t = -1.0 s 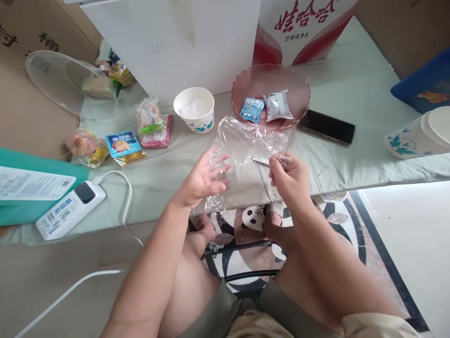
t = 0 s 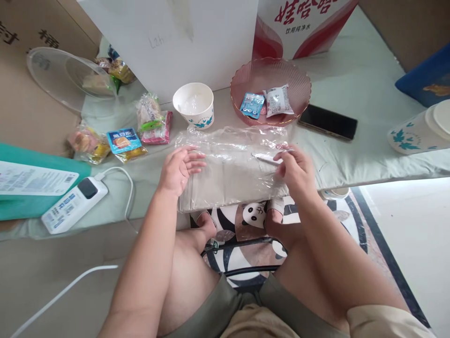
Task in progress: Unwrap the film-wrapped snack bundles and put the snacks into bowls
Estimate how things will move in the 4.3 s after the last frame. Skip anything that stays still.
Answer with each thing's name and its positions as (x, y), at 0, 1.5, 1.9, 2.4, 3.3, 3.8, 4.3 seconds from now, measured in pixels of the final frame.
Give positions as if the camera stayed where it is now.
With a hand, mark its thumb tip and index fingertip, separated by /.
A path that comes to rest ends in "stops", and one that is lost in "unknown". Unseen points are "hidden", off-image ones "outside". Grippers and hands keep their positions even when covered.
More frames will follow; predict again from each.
left hand: (193, 151)/(196, 151) (204, 157)/(195, 138) (184, 142)/(184, 148) (206, 165)/(199, 155) (184, 152)/(179, 150) (202, 157)/(186, 138) (199, 157)/(194, 159)
right hand: (276, 155)/(271, 154) (290, 140)/(282, 150) (293, 142)/(287, 145) (272, 152)/(274, 153) (282, 152)/(284, 158) (281, 158)/(275, 154) (277, 164)/(270, 150)

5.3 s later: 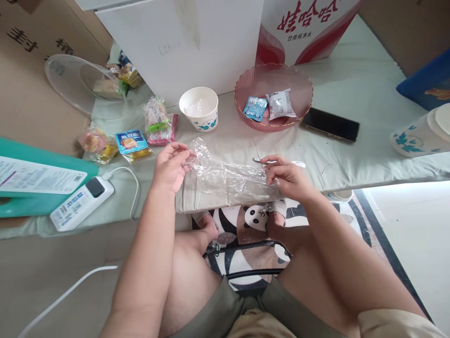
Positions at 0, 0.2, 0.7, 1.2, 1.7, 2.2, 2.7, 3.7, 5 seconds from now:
clear plastic film: (231, 174) (226, 172) (231, 175) (228, 175) (227, 183) (233, 175) (238, 151) (241, 167) (240, 180)
left hand: (192, 152)/(184, 148) (179, 147)/(169, 145) (191, 148)/(191, 141) (189, 146)/(183, 143) (194, 146)/(188, 146) (189, 136)/(194, 133) (234, 164)/(229, 163) (231, 176)/(233, 177) (219, 165)/(220, 171)
right hand: (274, 182)/(269, 187) (274, 182)/(267, 187) (277, 181)/(275, 188) (273, 186)/(265, 190) (309, 157)/(284, 178) (244, 179)/(246, 179) (253, 162)/(256, 155) (254, 176)/(258, 181) (268, 168)/(261, 175)

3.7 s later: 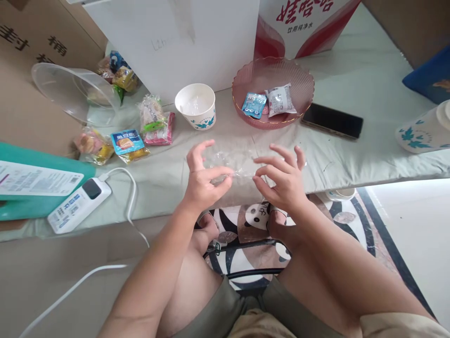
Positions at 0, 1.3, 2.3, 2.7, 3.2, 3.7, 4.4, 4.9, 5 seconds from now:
clear plastic film: (239, 167) (238, 180) (245, 178) (260, 163) (198, 104) hidden hidden (193, 99) (193, 99)
green-edged snack bar bundle: (153, 114) (153, 114) (153, 114) (153, 114) (153, 114) (153, 114) (151, 94) (206, 107) (223, 123)
left hand: (229, 176)/(232, 177) (216, 165)/(217, 171) (243, 179)/(241, 176) (202, 152)/(200, 161) (186, 148)/(179, 164) (180, 148)/(171, 163) (176, 149)/(168, 162) (202, 152)/(204, 145) (201, 150)/(196, 130)
right hand: (253, 176)/(257, 181) (267, 167)/(260, 175) (241, 185)/(248, 181) (239, 174)/(255, 176) (194, 105)/(190, 103) unknown

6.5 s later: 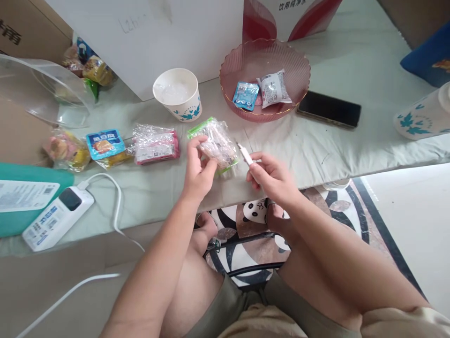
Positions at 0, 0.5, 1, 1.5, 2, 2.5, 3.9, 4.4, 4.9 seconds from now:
green-edged snack bar bundle: (216, 146) (220, 145) (231, 148) (226, 146) (190, 135) (230, 158) (236, 153) stops
clear plastic film wrapper: hidden hidden hidden hidden hidden hidden (200, 158) (207, 160) (231, 179)
white craft knife: (247, 157) (240, 155) (239, 155) (235, 161) (242, 166) (286, 152) stops
left hand: (222, 157)/(207, 141) (232, 161)/(210, 145) (238, 167)/(219, 152) (234, 167)/(205, 156) (202, 144)/(172, 137) (230, 168)/(217, 149) (185, 154)/(185, 149) (202, 163)/(202, 165) (212, 182)/(204, 192)
right hand: (248, 163)/(244, 164) (240, 164)/(243, 176) (238, 164)/(241, 176) (236, 171)/(241, 181) (243, 169)/(248, 179) (264, 158)/(256, 145) (295, 149)/(288, 145) (260, 162)/(252, 144) (255, 179)/(256, 187)

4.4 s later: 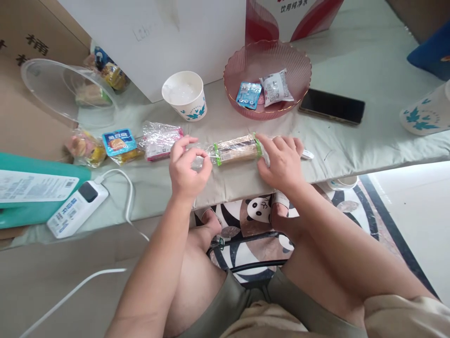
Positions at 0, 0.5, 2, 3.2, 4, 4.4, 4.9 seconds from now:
green-edged snack bar bundle: (237, 149) (237, 149) (236, 162) (236, 156) stops
clear plastic film wrapper: (211, 156) (233, 173) (218, 178) (220, 168) (235, 166) (235, 165) (220, 171)
left hand: (206, 158)/(206, 160) (215, 176)/(208, 185) (210, 147)/(205, 152) (213, 155)/(214, 145) (225, 157)/(217, 150) (226, 157)/(217, 149) (221, 171)/(215, 138)
right hand: (262, 158)/(254, 141) (257, 173)/(258, 182) (244, 172)/(237, 149) (242, 179)/(232, 150) unknown

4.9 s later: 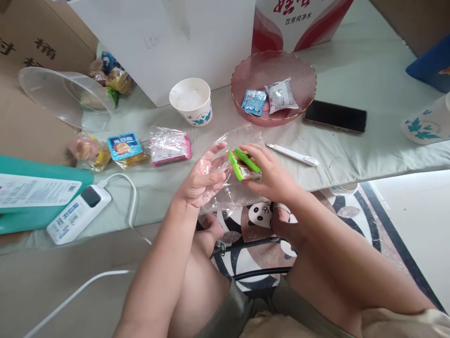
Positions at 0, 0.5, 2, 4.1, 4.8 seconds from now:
green-edged snack bar bundle: (245, 165) hidden (272, 99) stops
clear plastic film wrapper: (229, 178) (232, 165) (239, 169) (227, 169) (224, 170)
left hand: (230, 179)/(224, 146) (210, 173)/(212, 145) (208, 166)/(202, 159) (159, 139)/(174, 160) (192, 173)/(185, 151)

